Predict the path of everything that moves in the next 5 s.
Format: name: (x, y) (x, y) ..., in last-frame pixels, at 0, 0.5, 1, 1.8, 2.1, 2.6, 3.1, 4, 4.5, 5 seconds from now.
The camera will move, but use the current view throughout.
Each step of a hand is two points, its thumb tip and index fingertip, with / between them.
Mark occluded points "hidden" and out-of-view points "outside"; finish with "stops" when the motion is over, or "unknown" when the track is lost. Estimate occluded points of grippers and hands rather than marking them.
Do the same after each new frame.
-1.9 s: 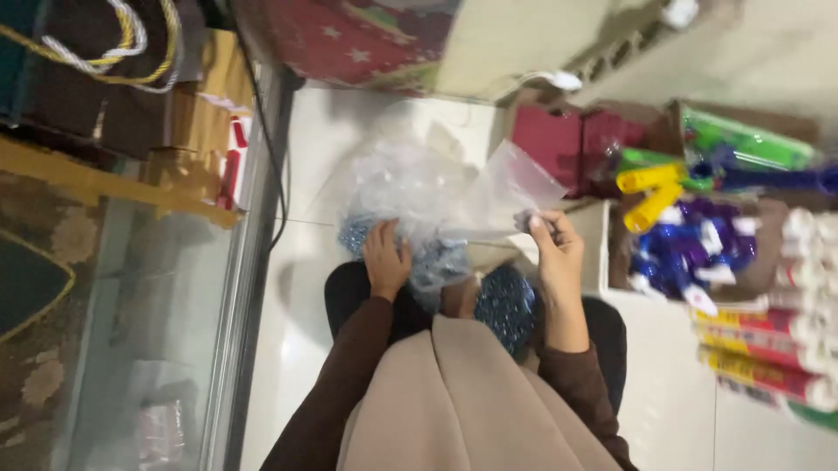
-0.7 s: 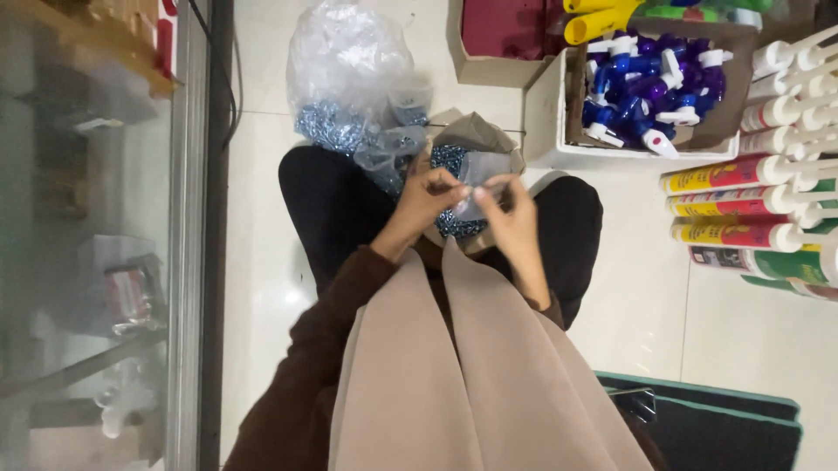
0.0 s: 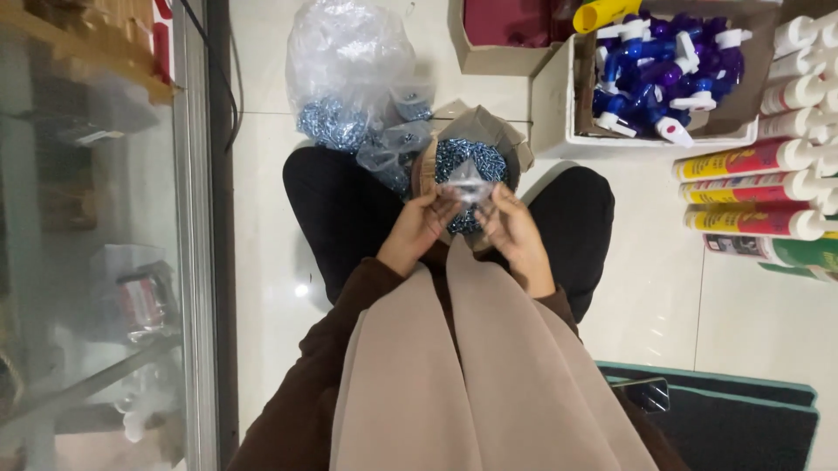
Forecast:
small clear plastic bag: (466, 187) (454, 188) (456, 189) (479, 190) (463, 185) (458, 150) (476, 153) (468, 151) (470, 159) (473, 163)
handful of blue metal screws: hidden hidden hidden hidden hidden hidden hidden (473, 203) (479, 197) (493, 201)
left hand: (440, 185)/(443, 191) (451, 192)/(447, 186) (449, 193)/(445, 176) (470, 193)/(477, 199) (448, 193)/(455, 185) (433, 159)/(440, 154) (466, 169)/(471, 146) (462, 168)/(468, 154) (463, 166)/(469, 163) (469, 170)/(472, 172)
right hand: (489, 182)/(490, 188) (481, 183)/(465, 184) (466, 211)/(472, 172) (490, 205)/(484, 162) (484, 172)/(495, 151) (464, 194)/(468, 178) (450, 203)/(465, 181) (473, 192)/(462, 187) (490, 183)/(476, 177) (493, 180)/(483, 183)

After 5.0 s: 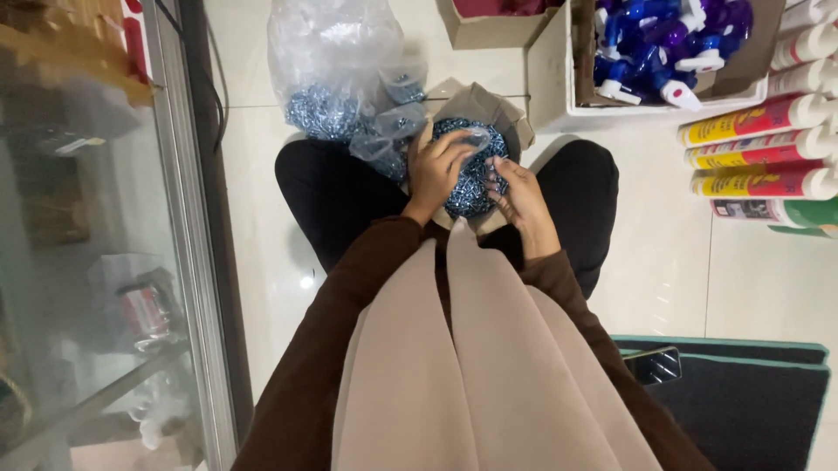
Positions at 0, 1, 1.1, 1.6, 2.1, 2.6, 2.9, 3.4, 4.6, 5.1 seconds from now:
handful of blue metal screws: (496, 179) (499, 149) (503, 150) (511, 152) hidden hidden hidden hidden hidden hidden
left hand: (470, 148)/(473, 150) (472, 156)/(475, 156) (469, 155)/(477, 157) (470, 155)/(476, 157) (471, 158)/(475, 160) (472, 158)/(475, 159) (481, 166)/(483, 166) (478, 165)/(484, 167) (476, 164)/(481, 166) (464, 152)/(454, 138)
right hand: (495, 157)/(485, 161) (488, 144)/(479, 143) (489, 143)/(481, 141) (492, 145)/(486, 133) (502, 141)/(494, 132) (487, 151)/(487, 145) (512, 136)/(512, 133) (498, 144)/(489, 134) (513, 137)/(502, 129) (498, 142)/(501, 137)

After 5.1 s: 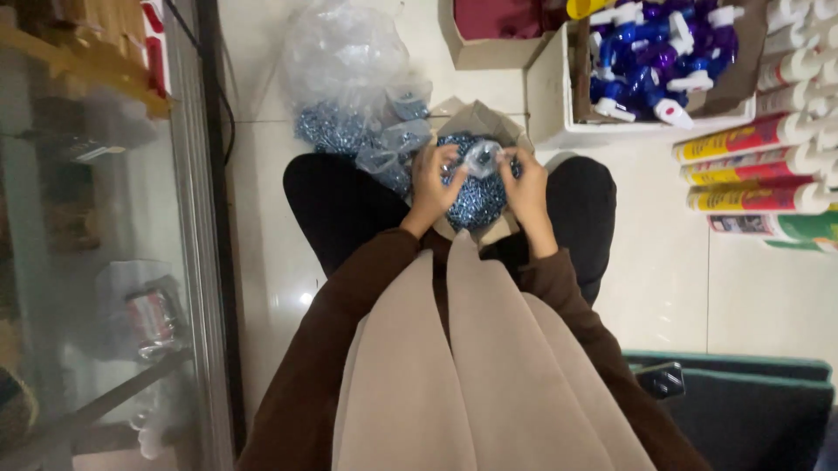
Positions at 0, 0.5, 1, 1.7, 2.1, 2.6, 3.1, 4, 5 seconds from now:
right hand: (500, 155)/(502, 151) (518, 162)/(507, 147) (500, 148)/(480, 136) (499, 151)/(481, 130) (482, 147)/(459, 137) (487, 147)/(462, 137) (468, 150)/(459, 143) (496, 162)/(464, 130) (487, 177)/(491, 155)

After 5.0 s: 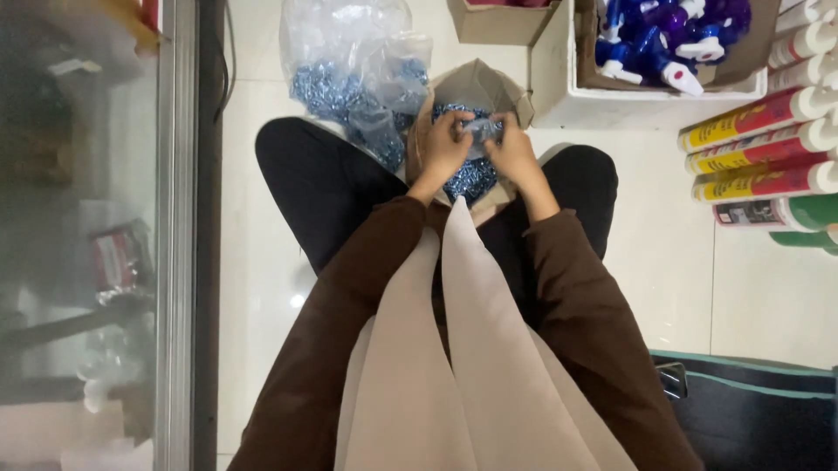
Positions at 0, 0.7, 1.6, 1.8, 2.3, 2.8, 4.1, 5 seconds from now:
small clear plastic bag: (482, 132) (488, 147) (477, 151) (471, 135) (468, 97) (456, 107) (462, 110) (464, 113)
left hand: (467, 134)/(472, 119) (476, 146)/(474, 134) (458, 146)/(460, 140) (446, 141)/(466, 131) (442, 105)/(465, 93) (451, 118)/(453, 98) (453, 121)/(460, 90) (451, 123)/(459, 93)
right hand: (486, 144)/(491, 119) (503, 137)/(506, 118) (493, 145)/(493, 127) (500, 126)/(492, 118) (450, 178)/(444, 170) (448, 180)/(449, 175) (482, 98)/(477, 102) (479, 88)/(467, 86)

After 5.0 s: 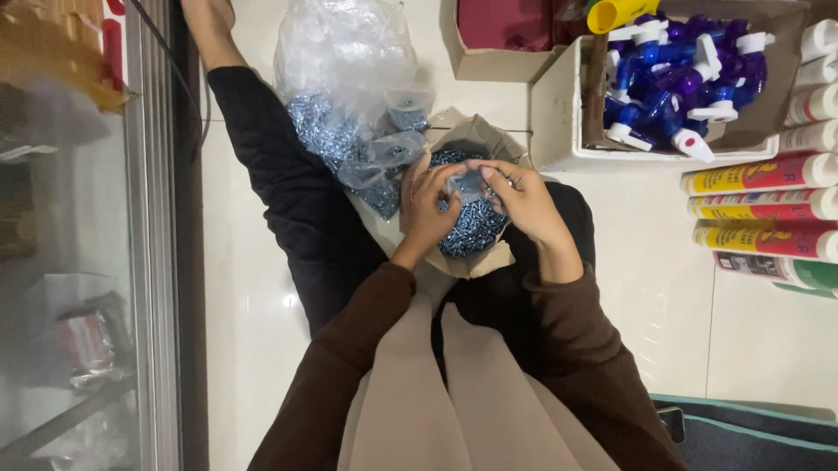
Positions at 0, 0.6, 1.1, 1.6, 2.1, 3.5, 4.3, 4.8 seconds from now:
right hand: (487, 171)/(473, 165) (472, 168)/(472, 174) (494, 172)/(479, 165) (486, 172)/(472, 166) (496, 171)/(483, 166) (472, 176)/(474, 171) (474, 182)/(473, 175) (479, 188)/(478, 183)

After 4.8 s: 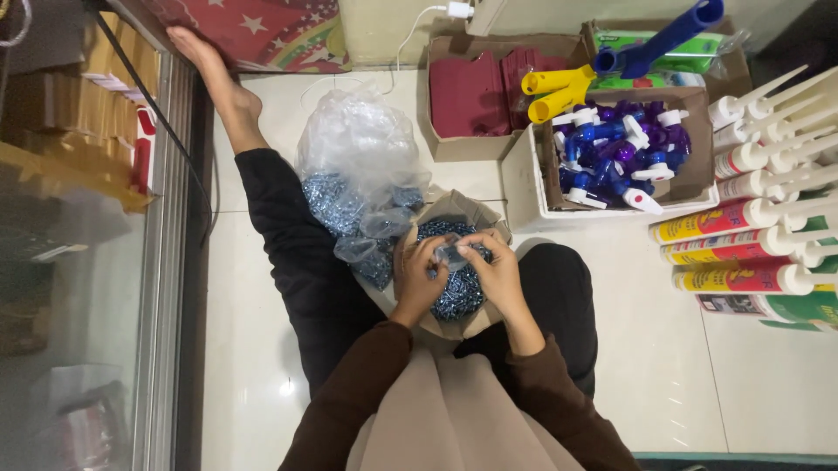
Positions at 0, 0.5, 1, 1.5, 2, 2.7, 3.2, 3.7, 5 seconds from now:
right hand: (459, 249)/(458, 244) (477, 248)/(470, 234) (483, 236)/(477, 222) (491, 239)/(474, 233) (480, 252)/(470, 239) (470, 244)/(463, 229) (466, 244)/(473, 238) (453, 245)/(457, 226) (461, 249)/(442, 238)

